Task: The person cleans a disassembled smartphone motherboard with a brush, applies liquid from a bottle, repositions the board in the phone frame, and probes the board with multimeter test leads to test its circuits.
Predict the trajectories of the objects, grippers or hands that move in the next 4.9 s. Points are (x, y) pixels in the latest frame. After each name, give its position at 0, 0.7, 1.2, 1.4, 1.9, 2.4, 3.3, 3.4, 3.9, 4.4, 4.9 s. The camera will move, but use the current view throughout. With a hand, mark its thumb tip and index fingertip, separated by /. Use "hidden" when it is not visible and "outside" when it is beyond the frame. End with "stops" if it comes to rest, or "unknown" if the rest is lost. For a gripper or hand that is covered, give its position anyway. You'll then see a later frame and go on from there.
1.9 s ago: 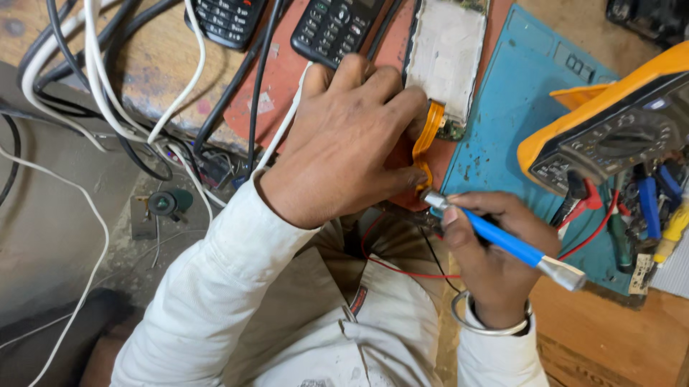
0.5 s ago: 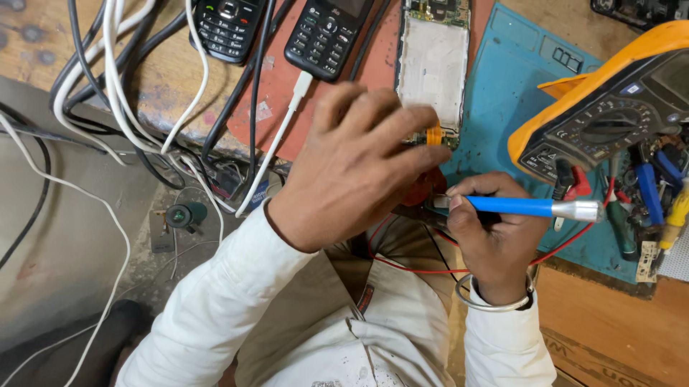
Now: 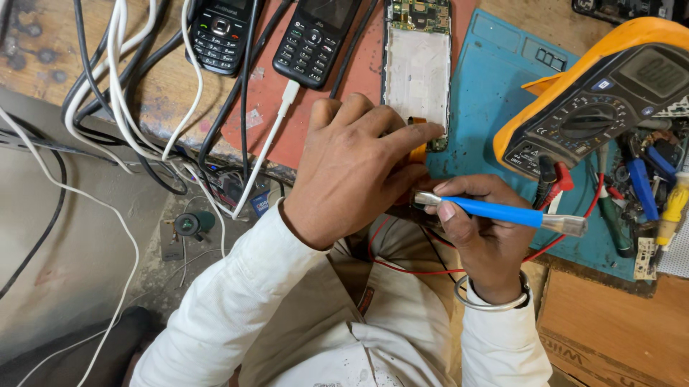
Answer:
blue-handled double-ended brush: (497, 213) (476, 188) (469, 159) (465, 158) (451, 157) (452, 166) (445, 164) (453, 173) (459, 169) stops
left hand: (424, 171)/(437, 130) (394, 162)/(406, 149) (390, 203)/(383, 173) (375, 189)/(381, 171) (371, 187)/(377, 174) (371, 190)/(373, 172) (372, 200)/(374, 179) (374, 199)/(376, 178) (379, 198)/(375, 176) (369, 193)/(377, 174) (370, 189)/(374, 173)
right hand: (453, 206)/(453, 193) (422, 185)/(429, 169) (415, 172)/(419, 155) (411, 174)/(416, 156) (398, 174)/(409, 157) (389, 174)/(404, 154) (391, 179)/(403, 163) (390, 182)/(402, 162) (393, 182)/(404, 162) (396, 177)/(407, 156) (398, 182)/(409, 157)

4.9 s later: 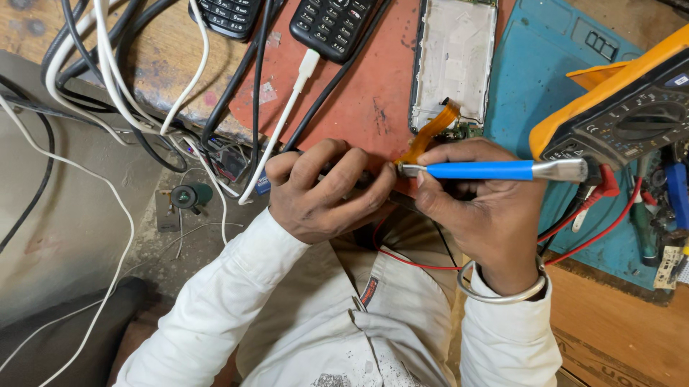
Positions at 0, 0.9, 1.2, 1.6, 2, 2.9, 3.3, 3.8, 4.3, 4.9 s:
blue-handled double-ended brush: (487, 170) (479, 160) (476, 169) (452, 173) (436, 174) (422, 172) (433, 166) (443, 167) (445, 166) (485, 221)
left hand: (384, 185)/(391, 170) (388, 191)/(392, 166) (388, 198)/(388, 170) (384, 201)/(375, 171) (373, 200)/(360, 173) (369, 199)/(353, 166) (384, 196)/(368, 167) (382, 197)/(376, 167) (385, 196)/(372, 164) (389, 196)/(377, 164)
right hand: (416, 182)/(430, 155) (412, 174)/(424, 161) (407, 179)/(418, 159) (395, 185)/(407, 163) (384, 180)/(398, 166) (389, 178)/(399, 159) (389, 176)/(402, 156) (393, 179)/(403, 157) (395, 184)/(405, 170) (452, 197)/(443, 177)

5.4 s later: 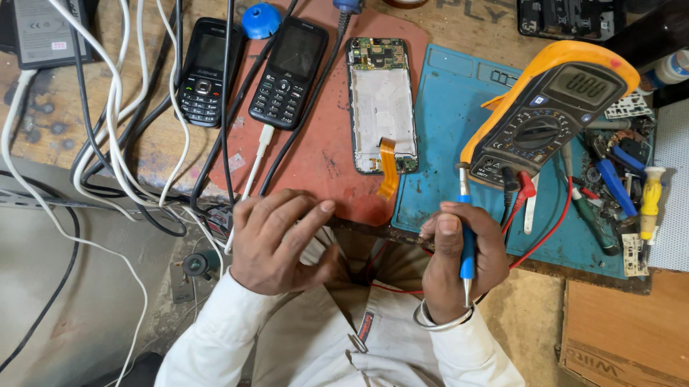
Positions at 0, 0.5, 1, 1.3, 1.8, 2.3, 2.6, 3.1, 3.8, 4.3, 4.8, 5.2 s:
blue-handled double-ended brush: (466, 236) (459, 227) (438, 265) (439, 272) (433, 273) (412, 261) (403, 263) (461, 234) (447, 247) (645, 204) (608, 165) (608, 165)
left hand: (334, 233)/(329, 199) (383, 98)/(430, 75) (386, 194)/(392, 174) (373, 216)/(382, 194) (389, 189)/(380, 157) (390, 192)/(378, 163) (390, 191)/(382, 159) (392, 187)/(385, 154) (390, 191)/(377, 161) (387, 214)/(379, 193) (386, 212)/(356, 163) (369, 191)/(395, 152)
right hand: (448, 223)/(449, 210) (424, 217)/(451, 201) (423, 242)/(435, 221) (421, 246)/(433, 232) (405, 236)/(426, 228) (383, 225)/(401, 214) (385, 219)/(404, 212) (422, 200)/(436, 199) (414, 225)/(433, 217) (614, 202)/(639, 192) (571, 185)/(601, 158) (556, 156)/(597, 113)

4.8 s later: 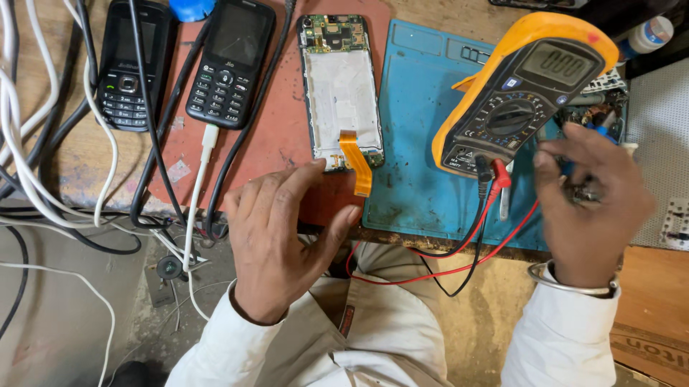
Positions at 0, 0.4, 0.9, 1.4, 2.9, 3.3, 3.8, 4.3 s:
small thin metal blade: hidden hidden hidden hidden (378, 226) (382, 224) (360, 228) (355, 230)
left hand: (356, 209)/(317, 159) (336, 186)/(360, 144) (364, 259)/(327, 199) (351, 240)/(303, 184) (362, 219)/(350, 180) (363, 218)/(346, 176) (358, 238)/(347, 188) (341, 242)/(347, 191)
right hand: (545, 164)/(575, 135) (530, 135)/(570, 87) (521, 143)/(549, 102) (516, 143)/(540, 95) (387, 235)/(395, 220) (388, 233)/(397, 222) (373, 232)/(379, 219) (367, 234)/(370, 220)

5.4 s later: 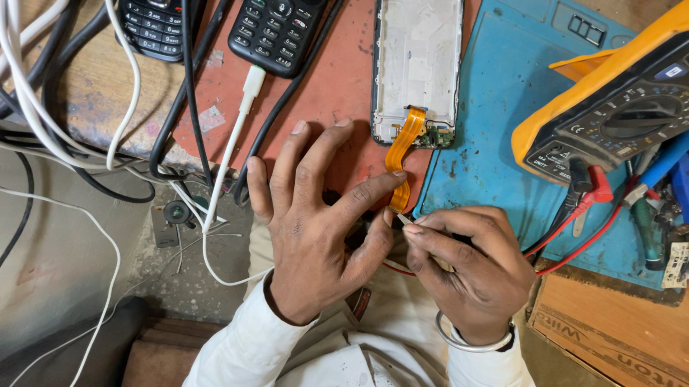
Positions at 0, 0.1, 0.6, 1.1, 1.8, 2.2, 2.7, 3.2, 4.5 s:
left hand: (385, 216)/(398, 181) (386, 214)/(398, 182) (372, 211)/(400, 180) (384, 207)/(400, 180) (385, 207)/(398, 177) (384, 207)/(398, 177) (388, 210)/(396, 177) (387, 211)/(397, 178) (386, 215)/(397, 181)
right hand: (408, 237)/(415, 224) (408, 236)/(416, 223) (399, 235)/(407, 223) (403, 233)/(410, 220) (413, 218)/(418, 205) stops

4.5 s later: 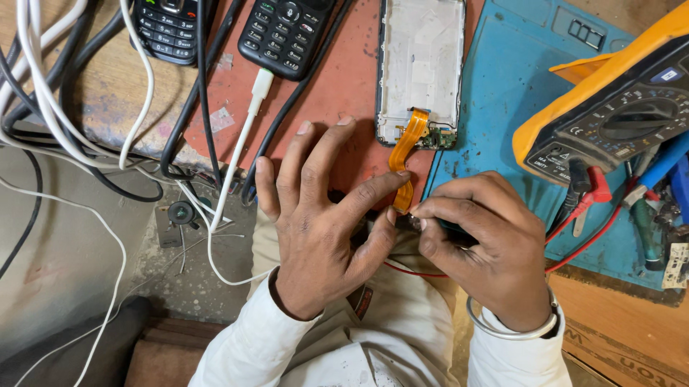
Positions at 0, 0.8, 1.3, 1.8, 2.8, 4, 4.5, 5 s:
opened smartphone with motherboard and orange flex cable: (420, 57) (420, 57) (420, 57) (420, 57) (420, 57) (385, 121) (379, 281) (376, 281)
small thin metal blade: (412, 218) (411, 219) (403, 221) (434, 233) hidden hidden hidden hidden
left hand: (390, 215)/(401, 181) (390, 211)/(401, 180) (392, 212)/(402, 178) (389, 212)/(403, 181) (365, 223)/(351, 152) (316, 194)/(269, 118) (362, 258)/(366, 205) (360, 252)/(363, 204)
right hand: (417, 219)/(420, 202) (418, 220)/(423, 205) (410, 217)/(418, 209) (444, 229)/(456, 225) (385, 174)/(495, 114) (412, 214)/(474, 136) (409, 344)/(462, 287) (401, 348)/(451, 293)

